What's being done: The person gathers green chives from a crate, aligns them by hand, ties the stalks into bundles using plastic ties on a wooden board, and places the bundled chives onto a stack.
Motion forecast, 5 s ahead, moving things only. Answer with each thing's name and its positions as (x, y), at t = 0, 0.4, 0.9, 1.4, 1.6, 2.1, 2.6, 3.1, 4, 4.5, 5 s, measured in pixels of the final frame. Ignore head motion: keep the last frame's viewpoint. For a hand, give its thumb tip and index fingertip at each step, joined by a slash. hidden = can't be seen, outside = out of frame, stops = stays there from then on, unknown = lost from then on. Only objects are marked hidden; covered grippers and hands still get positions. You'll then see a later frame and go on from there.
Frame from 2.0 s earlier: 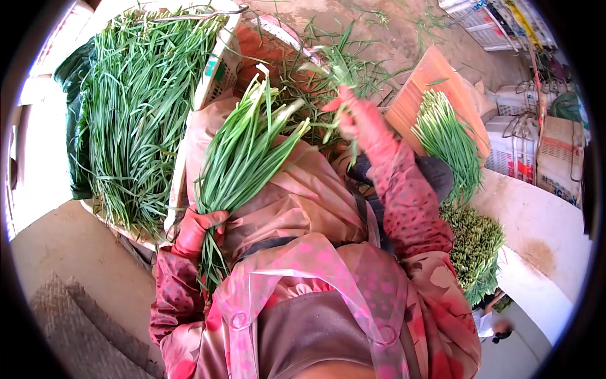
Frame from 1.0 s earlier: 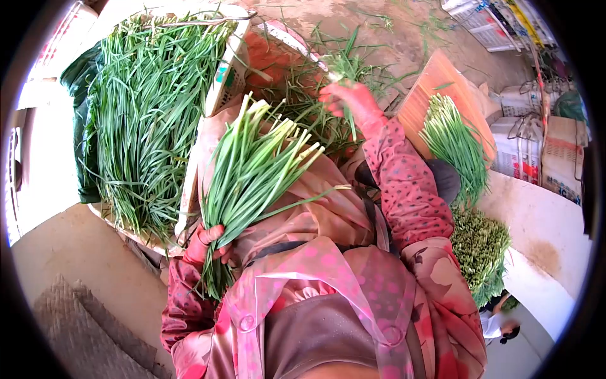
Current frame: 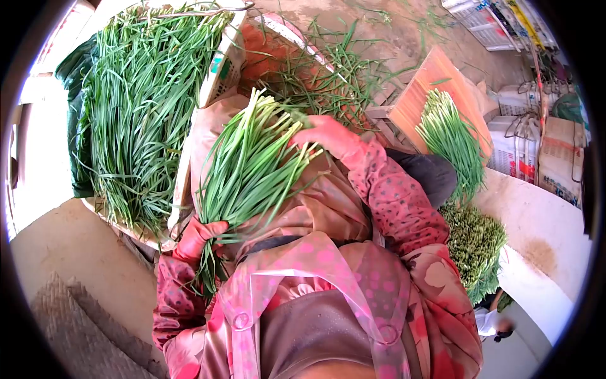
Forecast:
handful of green chives: (246, 171) (245, 172) (248, 171) (248, 174) (248, 180) (256, 186) (257, 187) (244, 198) (244, 200) (211, 139) (288, 171)
left hand: (226, 222)/(228, 219) (227, 222)/(228, 222) (223, 219)/(232, 219) (227, 219)/(233, 219) (231, 220)/(232, 218) (236, 222)/(236, 215) (229, 228)/(231, 221) (224, 244)/(226, 242) (228, 248)/(232, 254) (207, 184)/(201, 192) (224, 233)/(233, 195)
right hand: (300, 135)/(295, 135) (276, 144)/(278, 131) (286, 115)/(282, 104) (342, 76)/(339, 70) (262, 128)/(258, 108) (268, 141)/(269, 133) (288, 114)/(285, 117) (305, 187)/(305, 178) (341, 121)/(340, 125) (274, 191)/(268, 201) (313, 113)/(269, 107)

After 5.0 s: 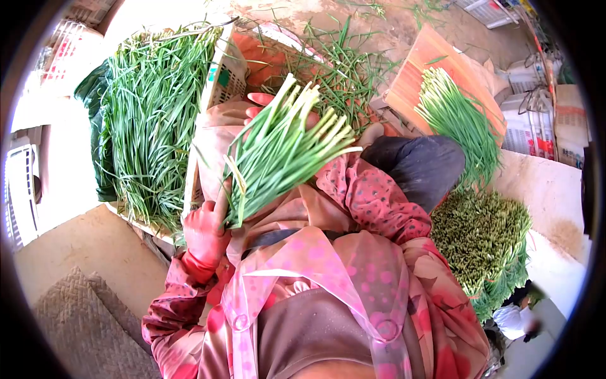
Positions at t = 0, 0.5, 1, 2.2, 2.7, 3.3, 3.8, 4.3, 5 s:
handful of green chives: (275, 156) (274, 180) (283, 172) (312, 52) (294, 93) (281, 142) (255, 136) (266, 118) (462, 210)
left hand: (223, 219)/(226, 180) (230, 181)/(220, 141) (288, 181)/(296, 182) (342, 117)/(327, 96) (258, 112)/(289, 108) (259, 209)/(262, 207) (237, 242)/(243, 233) (239, 194)/(247, 190) (420, 246)/(413, 236)
right hand: (290, 100)/(252, 101) (301, 101)/(270, 107) (364, 122)/(336, 123) outside (264, 163)/(251, 158) (328, 92)/(318, 86) (245, 165)/(240, 144) (265, 155)/(251, 118) (435, 211)/(439, 180)

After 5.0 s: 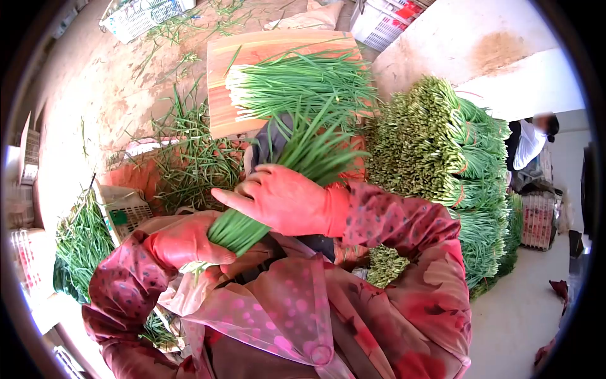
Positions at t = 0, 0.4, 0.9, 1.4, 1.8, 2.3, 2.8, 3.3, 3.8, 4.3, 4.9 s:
handful of green chives: (279, 180) (341, 131) (318, 45) hidden hidden hidden hidden hidden hidden hidden hidden
left hand: (234, 259)/(238, 250) (292, 165)/(286, 174) (250, 131)/(256, 105) (272, 100)/(267, 60) (270, 116)/(274, 70) (266, 97)/(271, 60) (266, 98)/(270, 60) (264, 98)/(270, 60) (264, 91)/(270, 59) (269, 88)/(271, 54) (269, 90)/(273, 51)
right hand: (256, 206)/(220, 188) (350, 125)/(339, 110) (324, 54)/(314, 34) (289, 73)/(278, 62) (286, 75)/(277, 57) (314, 132)/(310, 130) (338, 92)/(340, 97) (350, 93)/(345, 100) (364, 98)/(358, 100) (273, 115)/(279, 109) (261, 108)/(274, 107)

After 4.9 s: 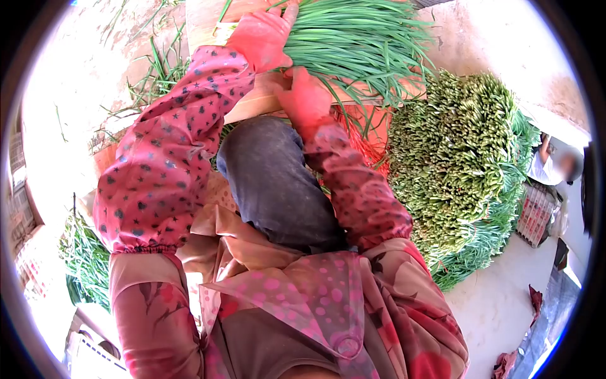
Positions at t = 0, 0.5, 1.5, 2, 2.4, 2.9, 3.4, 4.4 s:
red plastic tie: hidden (293, 74) (304, 93) (308, 102) (290, 97) (284, 93) (305, 81) (300, 50)
left hand: (288, 57)/outside (287, 59)/outside (280, 57)/(296, 3) (278, 60)/(294, 6) (282, 60)/(294, 7) (282, 59)/(294, 7) (280, 59)/(294, 7) (268, 19)/(260, 24)
right hand: (275, 81)/(293, 77) (291, 71)/(295, 74) (312, 109)/(316, 108) (327, 109)/(316, 109) (306, 127)/(300, 106) (302, 112)/(294, 101) (317, 86)/(309, 83) (295, 36)/(302, 34)

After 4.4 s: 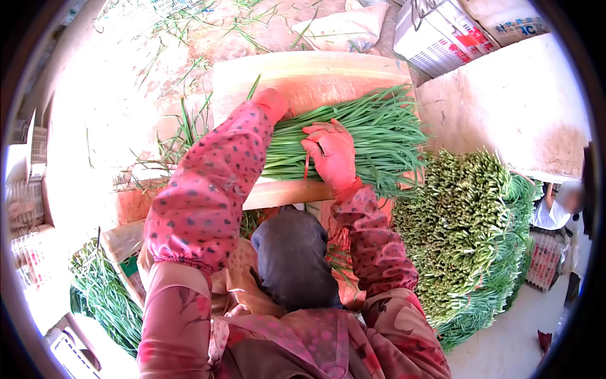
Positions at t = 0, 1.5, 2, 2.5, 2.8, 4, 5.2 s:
large bundle of green chives: (327, 140) (328, 143) (326, 144) (321, 143) (324, 143) (330, 144) (357, 79)
red plastic tie: (308, 156) (308, 162) (305, 145) (306, 142) (310, 145) (306, 146) (323, 165)
left hand: (285, 112)/(277, 114) (284, 108)/(282, 107) (292, 112)/(287, 111) (288, 114)/(291, 111) (290, 118)/(291, 110) (306, 169)/(287, 126) (313, 153)/(300, 79)
right hand: (304, 143)/(310, 141) (305, 145)/(311, 144) (296, 131)/(306, 131) (295, 126)/(306, 129) (295, 126)/(306, 130) (302, 129)/(306, 131) (309, 159)/(324, 113)

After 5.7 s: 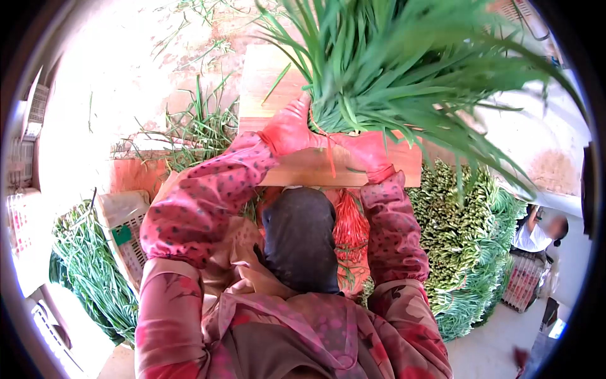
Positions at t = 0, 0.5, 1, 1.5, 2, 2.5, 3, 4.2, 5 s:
large bundle of green chives: (365, 81) (359, 90) (355, 117) (346, 121) (348, 116) (346, 143) stops
red plastic tie: (326, 140) (322, 147) (321, 134) (320, 125) (331, 113) (336, 136) (336, 134) (329, 152) (333, 137)
left hand: (330, 146)/(311, 95) (328, 157)/(313, 102) (311, 153)/(317, 124) (284, 129)/(271, 110) (329, 150)/(311, 101) (314, 159)/(325, 112) (325, 138)/(311, 137) (257, 113)/(267, 117) (227, 134)/(211, 96)
right hand: (331, 133)/(341, 116) (319, 151)/(333, 122) (322, 161)/(327, 150) (325, 132)/(325, 122) (332, 118)/(327, 119) (352, 120)/(343, 127) (348, 117)/(339, 122) (321, 119)/(323, 117) (353, 114)/(342, 115)

